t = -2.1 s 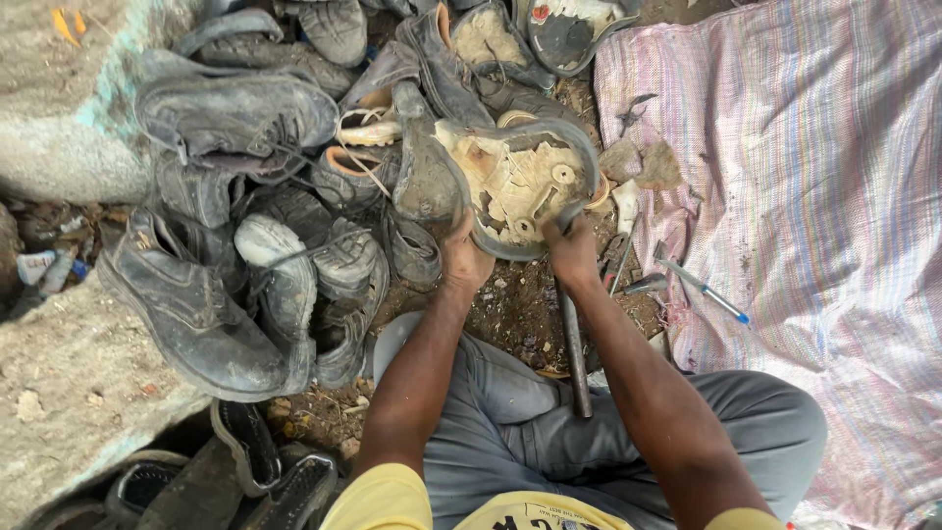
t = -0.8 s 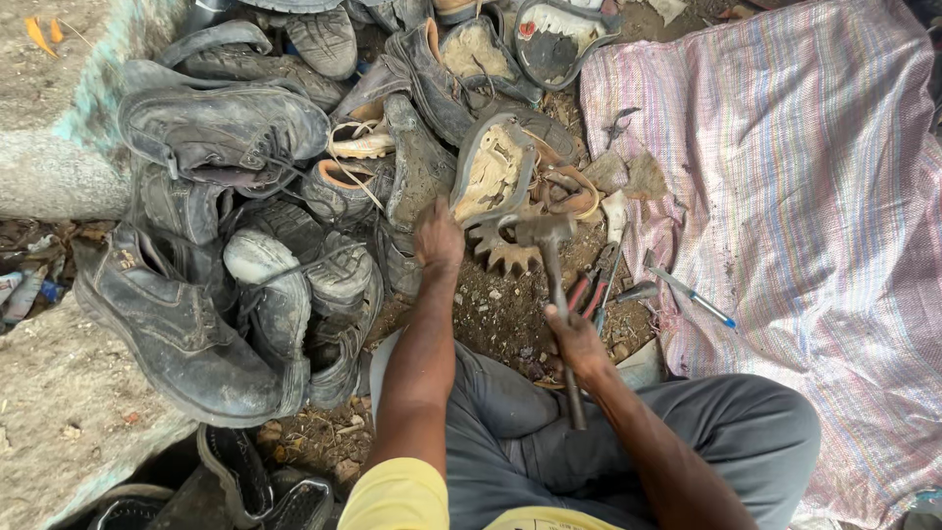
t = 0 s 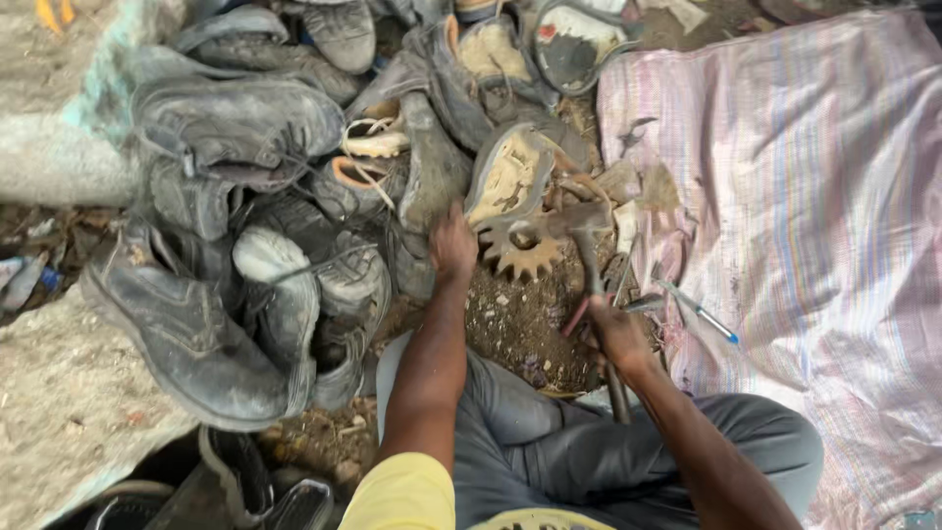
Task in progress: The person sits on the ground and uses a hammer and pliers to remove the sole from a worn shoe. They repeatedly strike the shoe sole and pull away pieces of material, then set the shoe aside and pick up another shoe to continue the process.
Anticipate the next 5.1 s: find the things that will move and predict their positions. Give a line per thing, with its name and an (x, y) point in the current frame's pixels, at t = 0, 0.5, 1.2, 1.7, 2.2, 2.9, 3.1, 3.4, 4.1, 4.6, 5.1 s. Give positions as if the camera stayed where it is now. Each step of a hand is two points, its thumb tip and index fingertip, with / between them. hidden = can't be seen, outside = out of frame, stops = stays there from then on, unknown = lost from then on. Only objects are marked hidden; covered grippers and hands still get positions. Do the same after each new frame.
worn grey-rimmed sole piece with tan foam: (509, 175) (513, 189) (485, 198) (531, 249) (534, 251) (530, 244) (535, 238) (537, 239) (543, 248) (545, 238) (541, 229)
hammer: (596, 291) (776, 263) (582, 324) (585, 329) (588, 336) stops
left hand: (463, 232)/(457, 208) (465, 233)/(456, 206) (460, 236)/(463, 241) (489, 283)/(475, 279) (484, 257)/(473, 272) (483, 245)/(476, 260) (486, 244)/(473, 256) (490, 238)/(478, 252) stops
right hand: (596, 308)/(590, 339) (591, 277)/(603, 291) (582, 312)/(591, 304) (503, 300)/(508, 259) (503, 299)/(515, 260) (516, 287)/(522, 254) (509, 288)/(504, 237) (519, 286)/(498, 240) (558, 223)/(557, 218) (557, 271)/(581, 242) (523, 262)/(569, 232)

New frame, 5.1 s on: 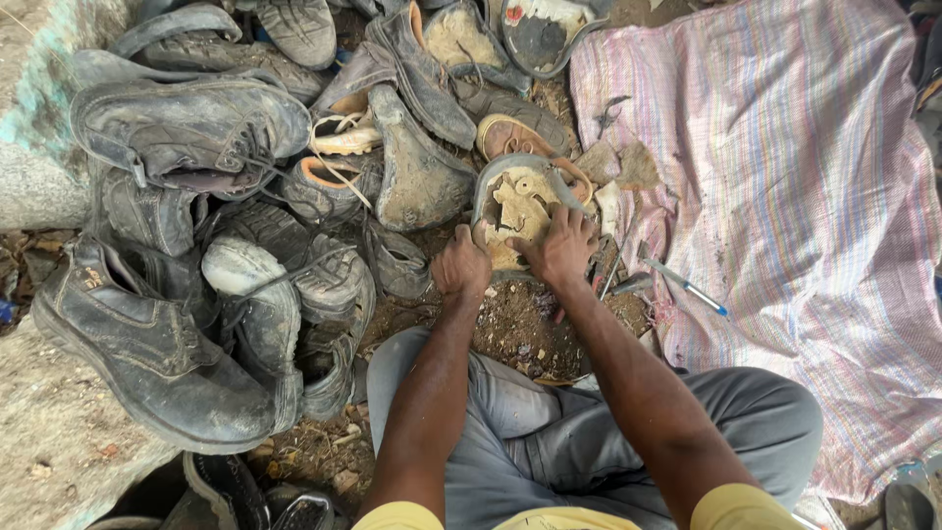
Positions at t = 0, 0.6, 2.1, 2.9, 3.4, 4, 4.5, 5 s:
worn grey-rimmed sole piece with tan foam: (523, 211) (531, 217) (453, 226) (453, 211) (475, 211) (480, 211) (506, 187) (463, 275)
screwdriver: (612, 268) hidden (666, 253) (525, 292) (518, 267) (407, 242) (546, 217) (493, 279)
left hand: (480, 225)/(468, 237) (478, 219)/(464, 235) (428, 229)/(415, 226) (429, 216)/(434, 236) (443, 219)/(434, 224) (458, 224)/(454, 230) (506, 261)/(507, 266) (480, 214)/(453, 199)
right hand: (508, 244)/(550, 210) (578, 241)/(585, 248) (653, 274)/(645, 273) (534, 317)/(535, 314) (524, 280)/(518, 289) (420, 237)/(424, 231) (549, 263)/(546, 253) (537, 304)/(524, 283)

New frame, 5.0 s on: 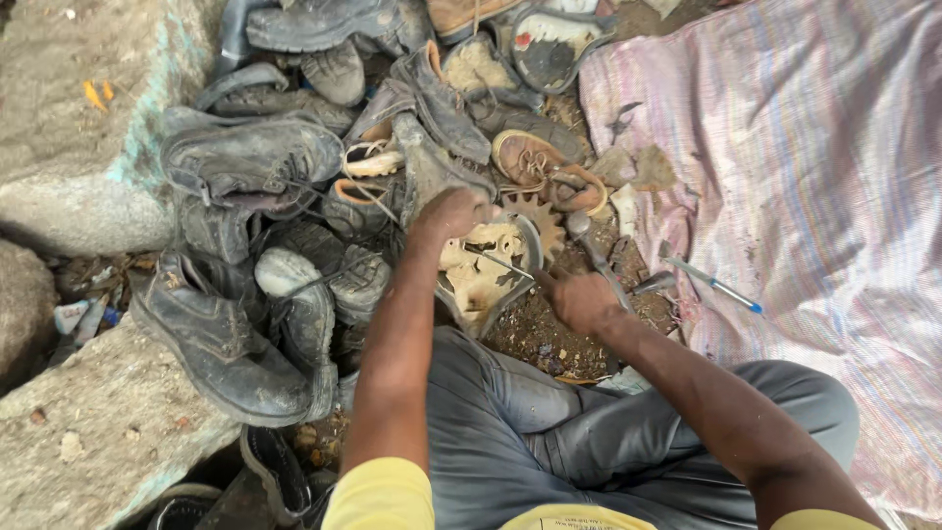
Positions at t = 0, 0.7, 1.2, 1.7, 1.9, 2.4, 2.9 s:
worn grey-rimmed sole piece with tan foam: (486, 265) (468, 270) (533, 177) (521, 186) (511, 189) (527, 187) (547, 190)
screwdriver: (515, 269) (482, 288) (548, 203) (563, 238) (599, 223) (577, 200) hidden
left hand: (497, 208)/(475, 198) (444, 195)/(431, 207) (501, 116)/(483, 133) (508, 156)/(493, 150) (501, 158)/(492, 159) (514, 154)/(503, 171) (539, 158)/(534, 161)
right hand: (557, 289)/(546, 273) (499, 319)/(497, 284) (589, 240)/(559, 208) (600, 286)/(596, 260) (638, 266)/(625, 228) (635, 236)/(615, 203) (574, 147)/(582, 147)

